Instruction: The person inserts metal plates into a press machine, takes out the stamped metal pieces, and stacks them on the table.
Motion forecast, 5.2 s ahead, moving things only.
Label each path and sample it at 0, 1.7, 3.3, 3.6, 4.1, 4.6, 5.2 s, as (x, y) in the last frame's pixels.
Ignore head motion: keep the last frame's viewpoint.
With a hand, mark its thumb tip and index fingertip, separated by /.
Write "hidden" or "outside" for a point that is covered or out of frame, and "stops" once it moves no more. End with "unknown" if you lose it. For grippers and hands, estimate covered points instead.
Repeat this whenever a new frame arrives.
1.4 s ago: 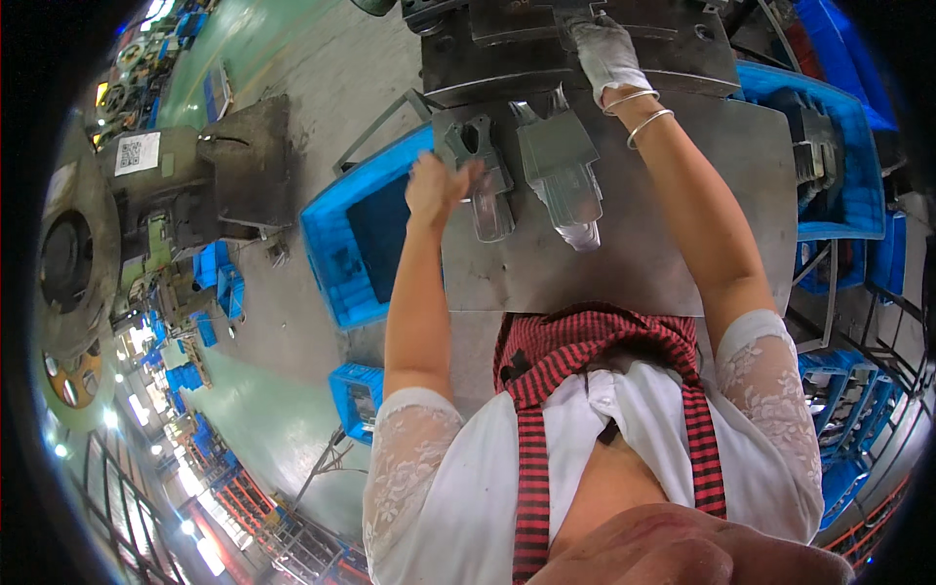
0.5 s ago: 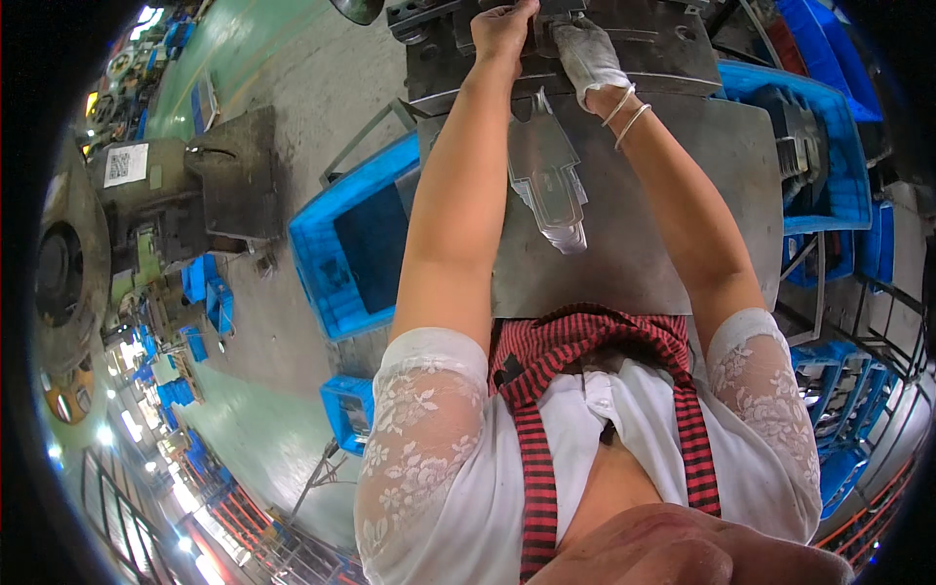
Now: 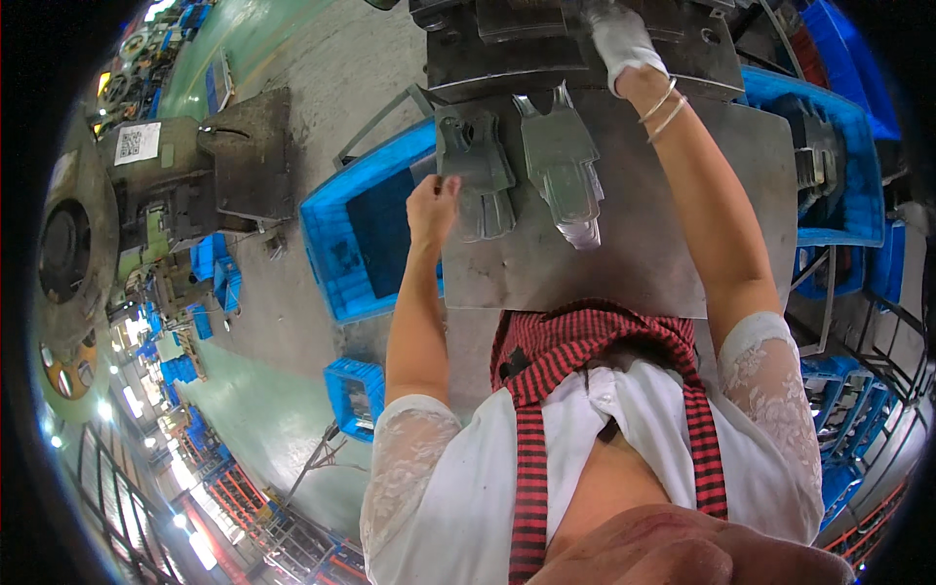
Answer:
forked metal plate: (578, 6) (560, 147) hidden hidden hidden hidden hidden
forked metal plate: (471, 168) outside hidden hidden hidden hidden hidden
forked metal plate: hidden (447, 136) (568, 144) (559, 144) (559, 144) hidden hidden
forked metal plate: hidden (490, 172) (468, 133) (598, 10) (582, 2) (566, 142) (566, 142)
forked metal plate: hidden hidden hidden (495, 175) (473, 167) (569, 52) (598, 7)
small metal gripping tool: hidden (606, 21) (608, 162) (616, 36) (597, 14) (634, 87) (619, 17)
left hand: (456, 177)/(448, 193) (443, 135)/(450, 140) (439, 139)/(445, 141) (509, 98)/(471, 87) (457, 175)/(454, 188) (549, 51)/(550, 62) (516, 60)/(482, 57)
right hand: (592, 15)/(580, 15) (609, 13)/(597, 3) (612, 157)/(608, 141) (598, 42)/(590, 31) (603, 34)/(586, 13) (632, 99)/(620, 88) (594, 31)/(588, 23)

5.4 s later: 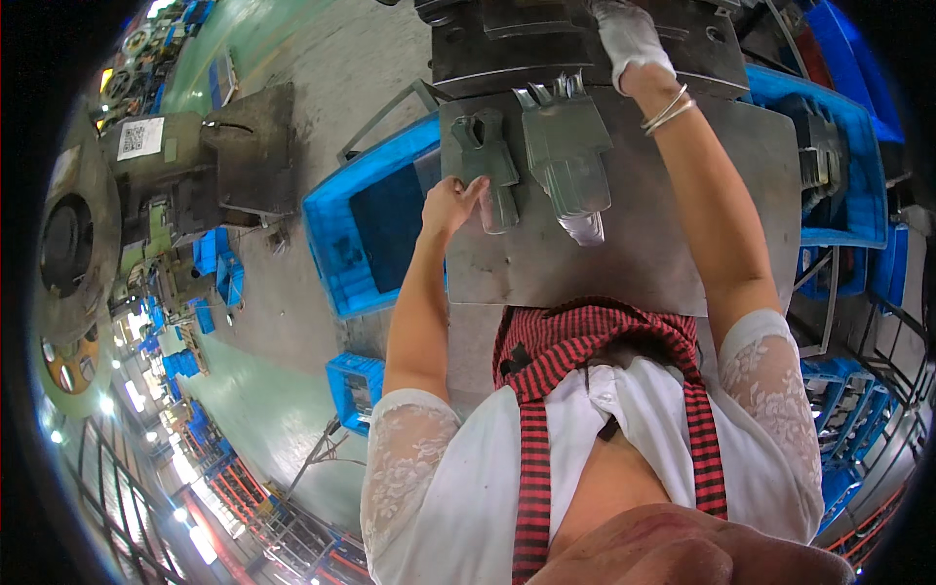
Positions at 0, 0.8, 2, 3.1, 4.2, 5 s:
forked metal plate: (585, 4) (588, 138) hidden hidden hidden hidden
forked metal plate: (490, 167) (510, 48) outside (572, 155) (584, 178) (569, 176)
forked metal plate: hidden hidden (464, 181) (464, 181) (464, 181) (481, 153)
small metal gripping tool: (622, 33) (606, 106) hidden (644, 125) hidden hidden
left hand: (488, 178)/(464, 188) (482, 65)/(488, 75) (602, 104)/(585, 78) (580, 123)/(538, 116) (585, 152)/(557, 142) (467, 168)/(449, 171)
right hand: (600, 14)/(589, 9) (588, 122)/(593, 102) (625, 26)/(615, 11) (624, 147)/(623, 129) (747, 157)/(759, 132) (801, 171)/(803, 160)

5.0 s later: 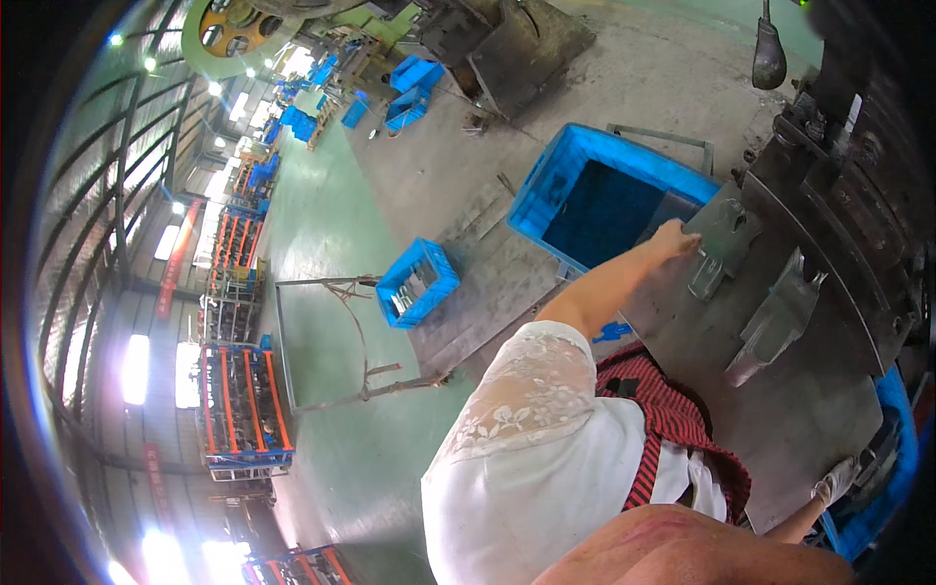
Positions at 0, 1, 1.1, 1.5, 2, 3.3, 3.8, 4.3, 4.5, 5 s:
forked metal plate: (721, 237) (709, 260) (709, 260) (709, 260) (709, 260) (729, 246) (811, 242) (865, 228) (869, 229) (868, 250)
forked metal plate: hidden hidden hidden hidden hidden hidden hidden (717, 246) (719, 243) (771, 214)
small metal gripping tool: hidden (766, 345) (781, 347) (790, 333) (798, 331) (816, 335) (794, 283) (854, 249) (862, 249) (859, 276)
left hand: (697, 234)/(682, 222) (769, 324)/(765, 325) (784, 332)/(781, 328) (783, 350)/(775, 344) (783, 356)/(778, 346) (719, 249)/(698, 227) (788, 222)/(783, 220) (710, 256)/(693, 236) (711, 251)/(696, 241) (757, 208)/(751, 214)
right hand: (852, 461)/(859, 457) (776, 392)/(764, 356) (747, 391)/(758, 357) (764, 357)/(795, 321) (762, 354)/(800, 324) (810, 342)/(821, 324) (791, 293)/(790, 280) (847, 248)/(848, 240) (851, 248)/(849, 240) (844, 274)/(841, 268)

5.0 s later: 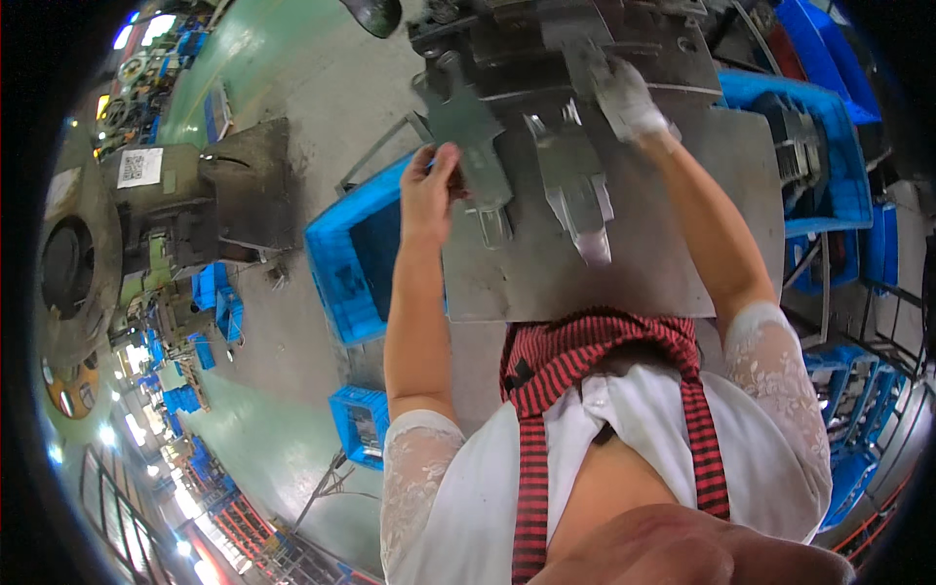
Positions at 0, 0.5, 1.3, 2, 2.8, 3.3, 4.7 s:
forked metal plate: (576, 35) (570, 164) (570, 164) hidden hidden hidden hidden
forked metal plate: (468, 129) (554, 19) (576, 23) (579, 157) hidden hidden hidden
forked metal plate: hidden hidden (471, 135) (557, 23) (574, 108) (560, 168) (560, 168)
forked metal plate: hidden hidden hidden hidden (473, 188) (478, 187) (556, 21)
small metal gripping tool: (600, 60) (576, 38) (600, 43) (580, 41) (610, 120) (646, 194) (574, 34)
left hand: (447, 145)/(452, 153) (533, 22)/(533, 34) (443, 158)/(446, 159) (544, 68)/(530, 63) (543, 140)/(515, 106) (493, 173)/(446, 163) (481, 210)/(436, 184)
right hand: (584, 77)/(578, 76) (568, 53)/(559, 45) (577, 62)/(570, 48) (567, 54)/(557, 42) (601, 134)/(603, 110) (630, 223)/(630, 197) (571, 46)/(566, 42)

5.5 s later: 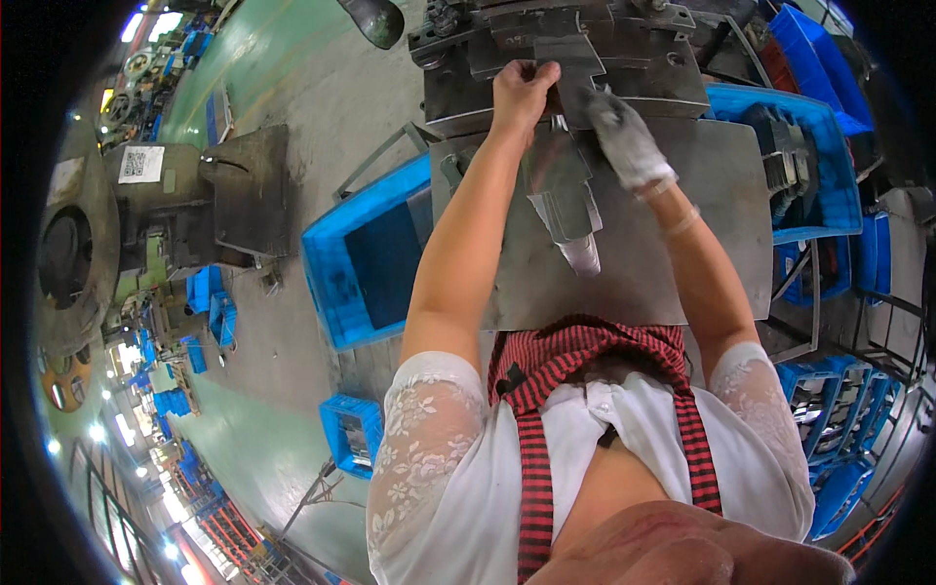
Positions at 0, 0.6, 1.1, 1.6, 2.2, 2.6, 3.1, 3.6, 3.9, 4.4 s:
forked metal plate: (569, 66) (562, 28) (568, 36) (563, 171) (563, 171) hidden hidden hidden hidden hidden
forked metal plate: hidden (473, 194) (497, 108) (568, 30) (571, 28) (573, 154) (560, 170) (560, 170) (560, 170) hidden
forked metal plate: hidden hidden hidden hidden (478, 190) (506, 107) (570, 27) (565, 24) (575, 39) (562, 168)
forked metal plate: hidden hidden hidden hidden hidden hidden hidden (477, 193) (471, 186) (576, 63)
small metal gripping tool: (598, 95) (581, 52) (592, 61) (587, 55) (591, 44) (606, 180) (589, 48) (585, 43) (603, 63) (599, 88)
left hand: (548, 66)/(537, 69) (475, 208)/(450, 204) (477, 118)/(484, 120) (554, 36)/(553, 44) (478, 206)/(455, 207) (479, 113)/(486, 121) (535, 99)/(521, 93) (487, 216)/(450, 205) (468, 203)/(457, 201) (518, 118)/(488, 113)
right hand: (592, 104)/(579, 102) (569, 60)/(561, 55) (582, 62)/(576, 63) (576, 68)/(570, 64) (580, 57)/(571, 44) (605, 165)/(602, 157) (572, 60)/(566, 50) (579, 56)/(571, 47) (592, 89)/(579, 65) (579, 98)/(570, 85)

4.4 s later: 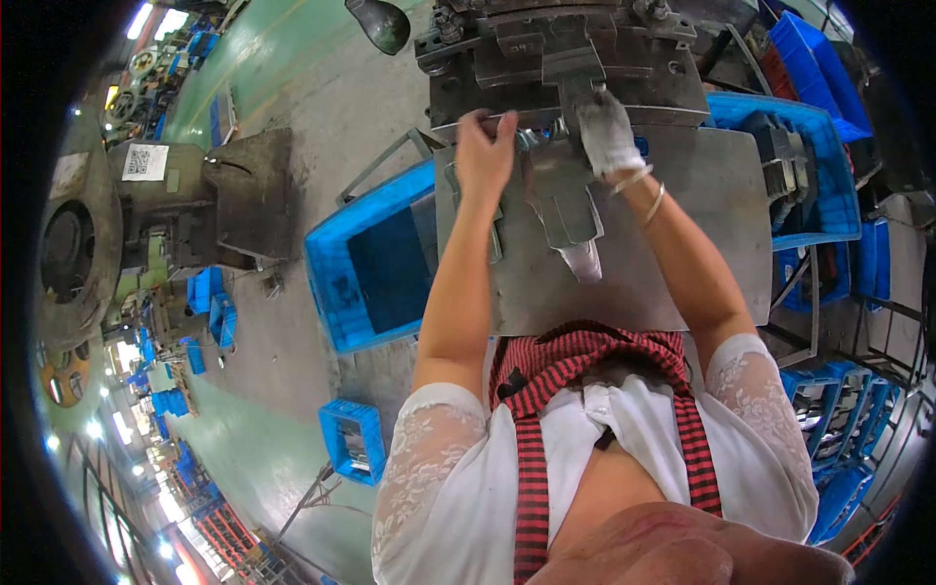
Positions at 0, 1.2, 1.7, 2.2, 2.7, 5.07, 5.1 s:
forked metal plate: (573, 70) (560, 181) (566, 189) (556, 179) hidden hidden hidden
forked metal plate: hidden (538, 91) (558, 33) (560, 38) (580, 171) hidden hidden
forked metal plate: hidden hidden (472, 206) (472, 206) (519, 121) hidden hidden
small metal gripping tool: (597, 95) (617, 155) (575, 58) (602, 96) (630, 145) (594, 91) (598, 87)
left hand: (517, 126)/(486, 122) (518, 95)/(519, 101) (573, 144)/(552, 114) (483, 214)/(448, 189) (491, 112)/(494, 117) (590, 168)/(566, 120) (586, 170)/(563, 122)
right hand: (576, 106)/(567, 93) (597, 160)/(597, 147) (568, 70)/(559, 59) (576, 72)/(567, 60) (614, 154)/(616, 147) (598, 97)/(582, 87) (595, 93)/(578, 83)

